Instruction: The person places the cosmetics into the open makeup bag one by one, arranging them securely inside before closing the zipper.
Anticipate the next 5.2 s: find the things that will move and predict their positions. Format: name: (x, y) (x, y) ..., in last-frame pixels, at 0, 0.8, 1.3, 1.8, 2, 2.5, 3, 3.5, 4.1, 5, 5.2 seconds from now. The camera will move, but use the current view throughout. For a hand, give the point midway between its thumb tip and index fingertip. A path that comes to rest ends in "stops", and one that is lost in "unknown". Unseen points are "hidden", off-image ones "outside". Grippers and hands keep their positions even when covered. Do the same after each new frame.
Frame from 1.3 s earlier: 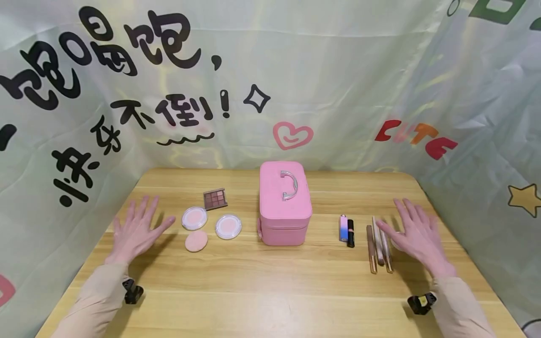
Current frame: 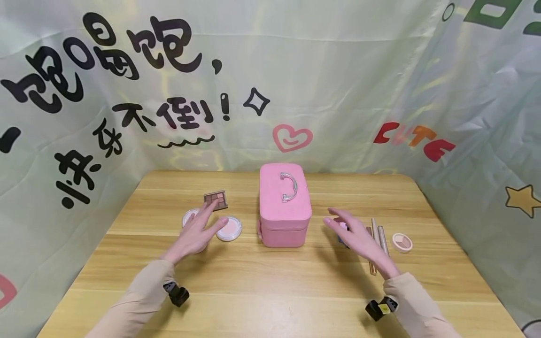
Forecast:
pink makeup case with silver handle: (285, 207) (285, 207) (284, 207) (284, 206) (284, 206) (287, 205) (289, 203) (292, 202) (295, 202) (299, 203) (300, 203)
left hand: (225, 209) (256, 212) (265, 214) (266, 212) (268, 210) (271, 205) (277, 197) (290, 192) (290, 195) (269, 206) (269, 208)
right hand: (333, 214) (310, 208) (311, 208) (312, 208) (312, 208) (313, 210) (319, 207) (317, 197) (326, 187) (346, 186) (349, 187)

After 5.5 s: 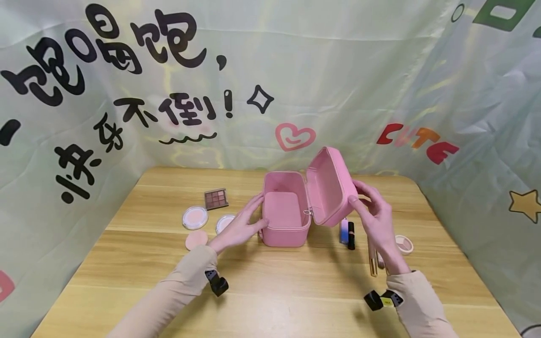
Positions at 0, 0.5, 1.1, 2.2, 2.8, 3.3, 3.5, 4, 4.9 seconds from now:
square eyeshadow palette: (216, 199) (216, 199) (216, 199) (216, 199) (216, 199) (216, 199) (216, 198) (216, 198) (229, 192)

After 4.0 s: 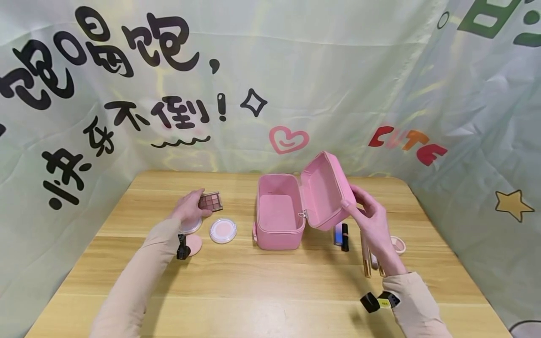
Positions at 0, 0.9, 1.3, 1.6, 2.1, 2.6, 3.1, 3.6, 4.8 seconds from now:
square eyeshadow palette: (210, 202) (223, 195) (234, 189) (250, 187) (268, 188) (278, 191) (282, 196) (283, 198) (285, 204)
left hand: (211, 200) (226, 196) (238, 192) (253, 188) (272, 188) (280, 195) (282, 200) (284, 200) (283, 208)

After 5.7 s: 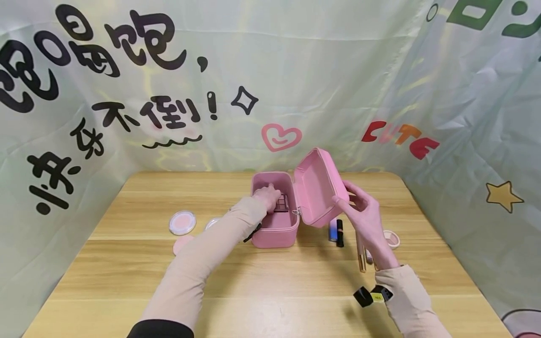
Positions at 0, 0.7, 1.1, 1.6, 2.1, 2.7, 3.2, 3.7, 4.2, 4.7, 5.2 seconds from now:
left hand: (277, 205) (277, 204) (277, 204) (278, 205) (276, 203) (301, 215) (299, 217) (264, 212) (220, 211) (207, 224) (216, 231)
right hand: (343, 190) (342, 189) (342, 189) (341, 187) (331, 181) (335, 182) (337, 183) (340, 186) (342, 187) stops

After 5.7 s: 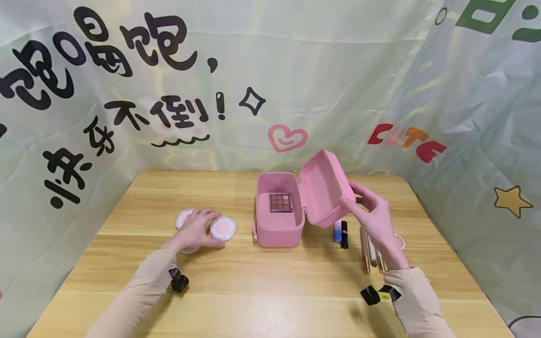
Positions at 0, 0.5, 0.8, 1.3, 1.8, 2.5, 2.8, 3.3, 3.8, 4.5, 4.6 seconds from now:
round pink and white compact: (222, 228) (223, 229) (223, 229) (223, 228) (224, 221) (231, 210) (237, 206) (250, 201) (263, 195) (276, 194) (277, 194)
left hand: (226, 232) (227, 231) (226, 231) (226, 230) (228, 223) (237, 212) (241, 207) (254, 204) (267, 197) (280, 195) (281, 195)

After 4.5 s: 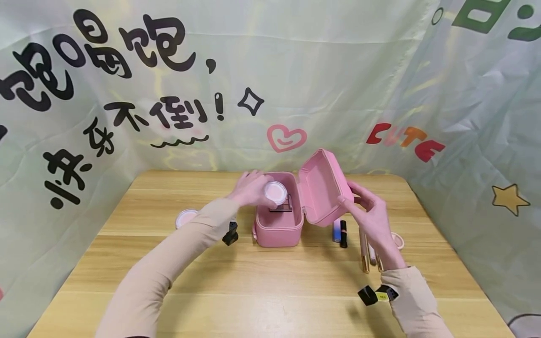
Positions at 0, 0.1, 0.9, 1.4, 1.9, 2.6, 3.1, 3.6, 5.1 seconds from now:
left hand: (279, 194) (280, 195) (279, 200) (281, 202) (282, 205) (282, 204) (282, 204) (282, 202) (228, 182)

